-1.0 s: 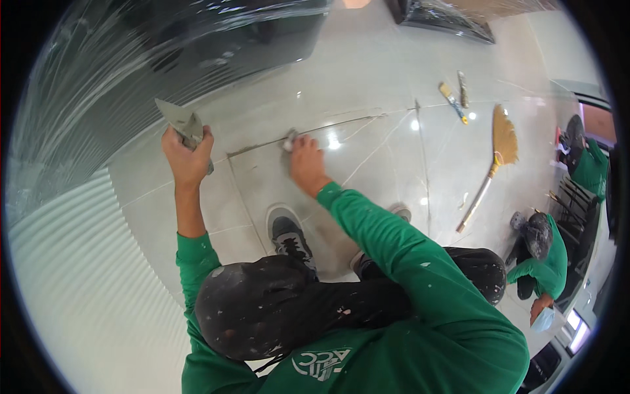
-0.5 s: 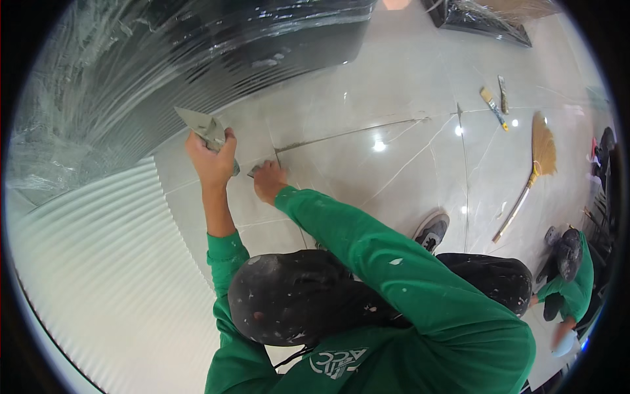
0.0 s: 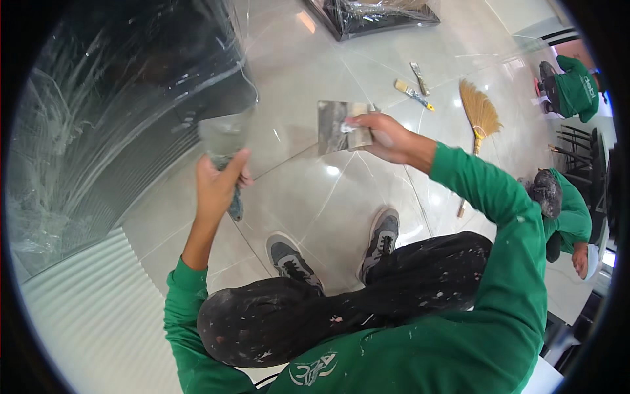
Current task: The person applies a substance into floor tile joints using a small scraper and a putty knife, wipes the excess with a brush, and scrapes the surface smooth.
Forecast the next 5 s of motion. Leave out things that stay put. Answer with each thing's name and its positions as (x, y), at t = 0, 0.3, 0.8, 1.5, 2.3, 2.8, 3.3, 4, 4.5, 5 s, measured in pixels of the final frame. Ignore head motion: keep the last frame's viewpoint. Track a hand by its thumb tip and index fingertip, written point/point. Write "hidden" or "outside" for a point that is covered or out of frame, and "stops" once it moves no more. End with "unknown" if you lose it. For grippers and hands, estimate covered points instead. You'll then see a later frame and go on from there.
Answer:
putty knife with blue handle: (227, 160) (275, 131) (262, 170) (246, 223) (253, 206) (310, 188) (274, 134) (275, 141) (316, 184) (509, 341)
small flat metal scraper: (345, 127) (342, 123) (383, 130) (352, 144) (377, 134) (368, 174) (379, 119) (285, 168) (392, 96) (554, 273)
left hand: (248, 153)/(244, 157) (290, 141)/(280, 104) (262, 249)/(265, 212) (261, 240)/(254, 200) (276, 216)/(267, 204) (332, 217)/(327, 207) (304, 146)/(302, 126) (300, 152)/(299, 136) (329, 195)/(321, 189) (505, 376)/(502, 344)
right hand: (349, 129)/(339, 126) (356, 116)/(338, 111) (383, 137)/(377, 129) (359, 148)/(352, 138) (387, 144)/(375, 130) (380, 186)/(362, 180) (382, 130)/(381, 124) (291, 180)/(293, 170) (389, 98)/(387, 104) (562, 280)/(549, 279)

